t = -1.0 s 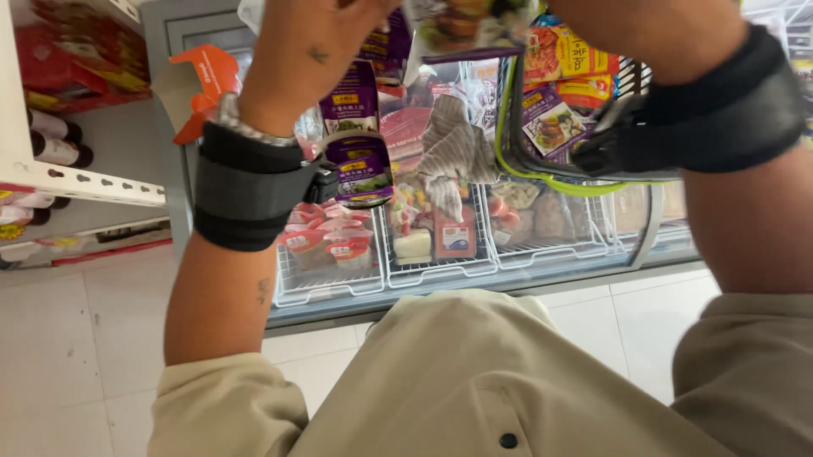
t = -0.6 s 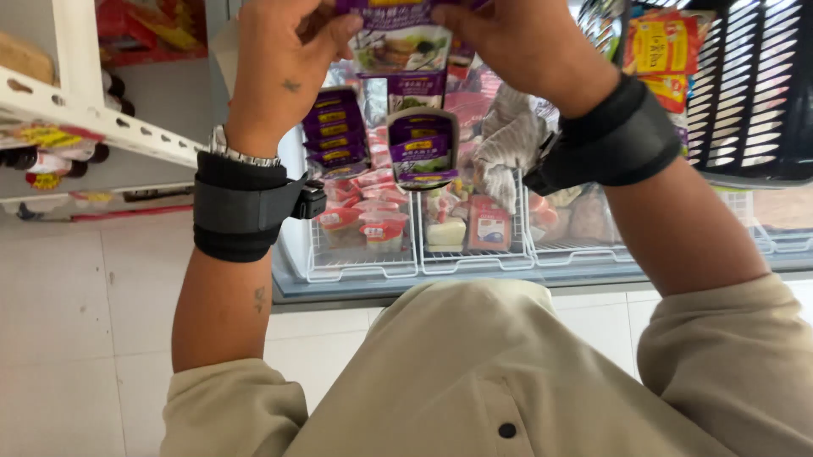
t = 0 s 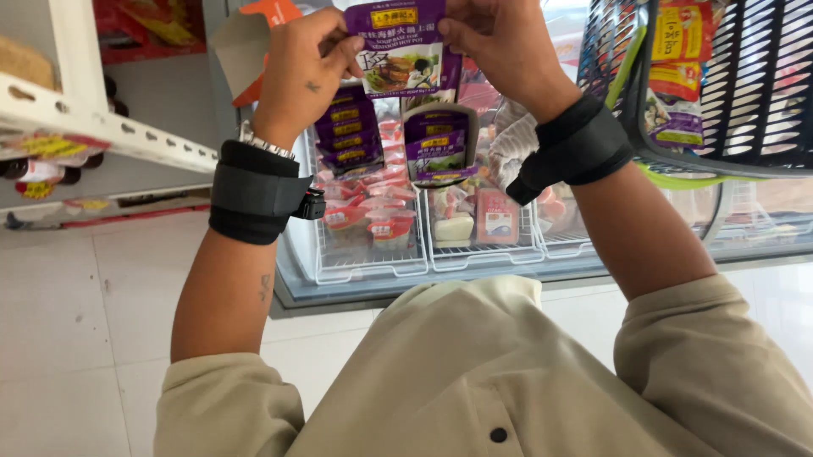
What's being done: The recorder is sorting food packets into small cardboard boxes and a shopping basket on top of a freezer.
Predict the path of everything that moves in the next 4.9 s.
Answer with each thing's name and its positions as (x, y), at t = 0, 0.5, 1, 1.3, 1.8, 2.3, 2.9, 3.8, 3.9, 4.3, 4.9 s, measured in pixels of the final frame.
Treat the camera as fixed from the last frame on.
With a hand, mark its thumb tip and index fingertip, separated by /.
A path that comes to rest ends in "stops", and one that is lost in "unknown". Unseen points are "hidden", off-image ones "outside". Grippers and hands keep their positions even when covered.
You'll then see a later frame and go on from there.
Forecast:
purple soup base packet: (399, 48) (432, 29) (420, 27) outside outside outside (262, 66) (326, 155) (353, 173) (473, 212) (516, 201)
open-flapped cardboard box of purple packets: hidden outside outside outside outside outside (503, 15) stops
left hand: (361, 35)/(355, 45) (403, 17)/outside (389, 25)/(383, 12) outside outside outside (232, 84)/(233, 75) (297, 184)/(289, 173) (322, 200)/(315, 190) (457, 225)/(459, 217) (518, 235)/(507, 217)
right hand: (442, 31)/(445, 23) (469, 17)/(471, 7) (470, 18)/(472, 2) (498, 25)/(511, 0) (484, 22)/(493, 12) (541, 19)/(543, 0) (451, 122)/(440, 101) (407, 191)/(390, 172) (416, 197)/(403, 167) (502, 199)/(482, 168) (512, 196)/(512, 156)

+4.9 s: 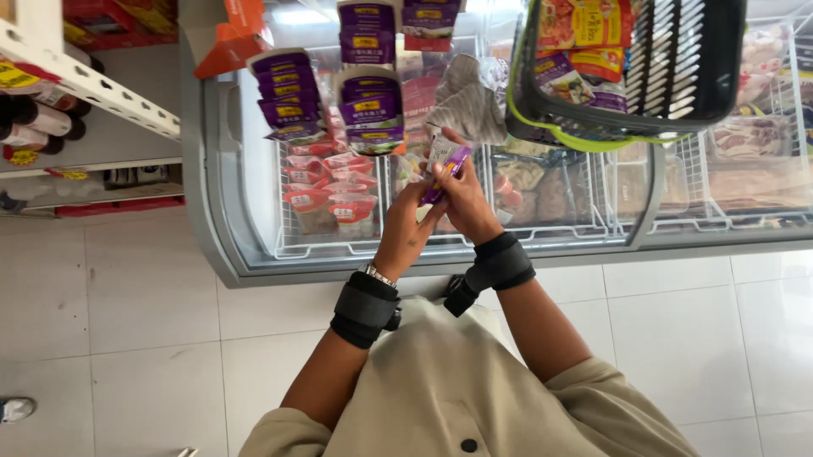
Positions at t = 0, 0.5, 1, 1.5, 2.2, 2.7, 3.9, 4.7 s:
purple soup base packet: (445, 171) (364, 145) (264, 93) (286, 83) (309, 67) outside (433, 38) hidden
small cardboard box of purple packets: (371, 110) (371, 110) (393, 119) (411, 135) (429, 106) stops
open-flapped cardboard box of purple packets: (431, 18) (431, 18) (431, 18) (431, 18) (431, 18) outside outside outside
left hand: (444, 202)/(436, 185) (333, 158)/(347, 154) (238, 107)/(249, 100) (263, 93)/(270, 89) (285, 78)/(287, 67) outside (408, 18)/(410, 19) (418, 17)/(422, 10)
right hand: (439, 165)/(446, 133) (401, 163)/(402, 145) (417, 108)/(432, 84) (446, 119)/(438, 104) (463, 50)/(465, 29) (449, 59)/(441, 42) (449, 51)/(453, 43) (438, 42)/(441, 19)

